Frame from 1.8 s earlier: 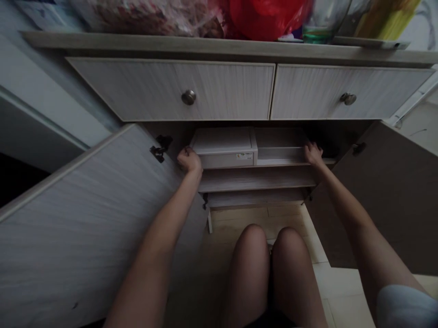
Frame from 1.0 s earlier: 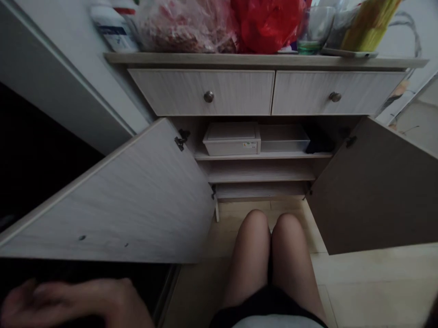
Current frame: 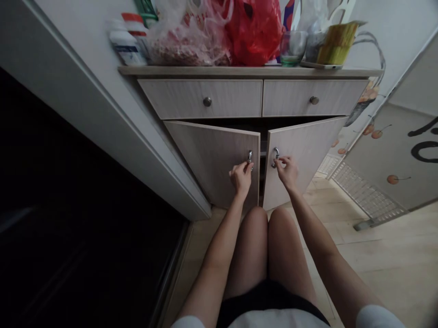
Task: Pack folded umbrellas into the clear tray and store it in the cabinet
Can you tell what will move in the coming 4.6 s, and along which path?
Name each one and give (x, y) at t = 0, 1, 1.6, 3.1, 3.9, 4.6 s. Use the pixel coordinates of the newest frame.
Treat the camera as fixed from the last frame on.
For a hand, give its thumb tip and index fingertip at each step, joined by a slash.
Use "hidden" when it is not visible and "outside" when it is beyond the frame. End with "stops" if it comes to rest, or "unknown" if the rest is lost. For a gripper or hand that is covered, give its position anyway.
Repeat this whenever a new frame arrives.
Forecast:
left cabinet door: (219, 164) (219, 158) (219, 159) (219, 159) (220, 161) (210, 174)
right cabinet door: (301, 159) (298, 154) (299, 157) (299, 157) (299, 158) (310, 163)
left hand: (251, 164)/(250, 164) (256, 146)/(254, 147) (251, 178)/(251, 191) (252, 142)/(253, 150) (254, 152)/(256, 153) (234, 183)/(234, 182)
right hand: (275, 158)/(276, 160) (265, 144)/(266, 147) (267, 178)/(270, 187) unknown

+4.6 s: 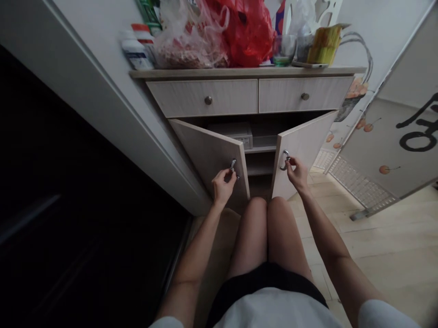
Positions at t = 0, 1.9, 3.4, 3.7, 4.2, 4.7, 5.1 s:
left cabinet door: (212, 166) (149, 182) stops
right cabinet door: (301, 153) (354, 167) stops
clear plastic tray: (265, 137) (265, 137) (278, 130) (280, 135) (266, 181) (262, 189) (263, 190)
left hand: (233, 173)/(234, 172) (202, 166)/(200, 161) (259, 136)/(259, 139) (259, 144)/(259, 147) (241, 198)/(243, 200) (238, 201)/(236, 192) (235, 192)/(235, 189)
right hand: (286, 161)/(285, 160) (350, 150)/(346, 147) (305, 132)/(303, 135) (311, 144)/(308, 147) (302, 195)/(297, 197) (298, 201)/(294, 205) (294, 157)/(294, 154)

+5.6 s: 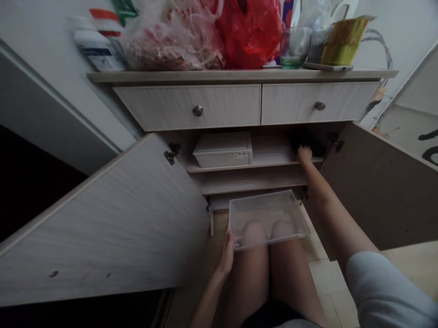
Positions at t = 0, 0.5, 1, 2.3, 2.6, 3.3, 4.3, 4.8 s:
navy folded umbrella: (298, 143) (292, 147) (275, 205) (266, 205) (266, 205) (266, 207) (261, 210) (268, 207)
dark blue patterned folded umbrella: hidden hidden (305, 144) (305, 144) (303, 142) (290, 151) (262, 223) (267, 221)
right hand: (299, 153)/(301, 149) (296, 156)/(302, 149) (296, 205)/(286, 195) unknown

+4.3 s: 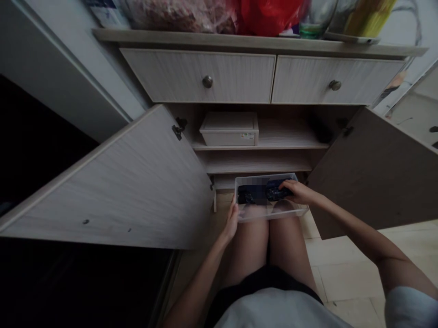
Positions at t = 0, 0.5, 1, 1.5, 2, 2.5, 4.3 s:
navy folded umbrella: (264, 189) (270, 186) (268, 184) (269, 185) (265, 186) (266, 187) (273, 184)
dark blue patterned folded umbrella: (267, 195) (270, 196) (268, 192) (269, 193) (267, 195) (268, 197) (278, 191)
black patterned folded umbrella: (320, 128) (320, 128) (319, 127) (310, 147) (294, 183) (274, 204) (278, 203)
left hand: (237, 200)/(235, 193) (237, 200)/(235, 192) (236, 200)/(236, 195) (237, 200)/(236, 194) (236, 201)/(237, 192) (238, 202)/(238, 192) (206, 129)/(206, 135)
right hand: (286, 199)/(278, 192) (298, 156)/(296, 151) (314, 139)/(323, 133) unknown

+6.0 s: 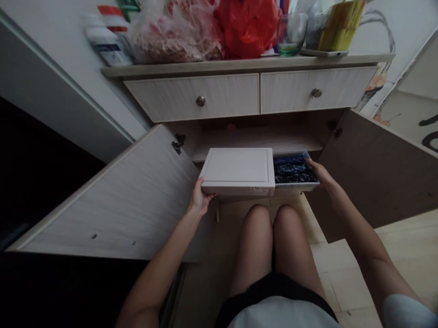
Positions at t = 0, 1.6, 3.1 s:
white plastic drawer case: (237, 171) (255, 140) (256, 135)
left hand: (202, 179)/(208, 177) (242, 150)/(236, 148) (247, 141)/(246, 130)

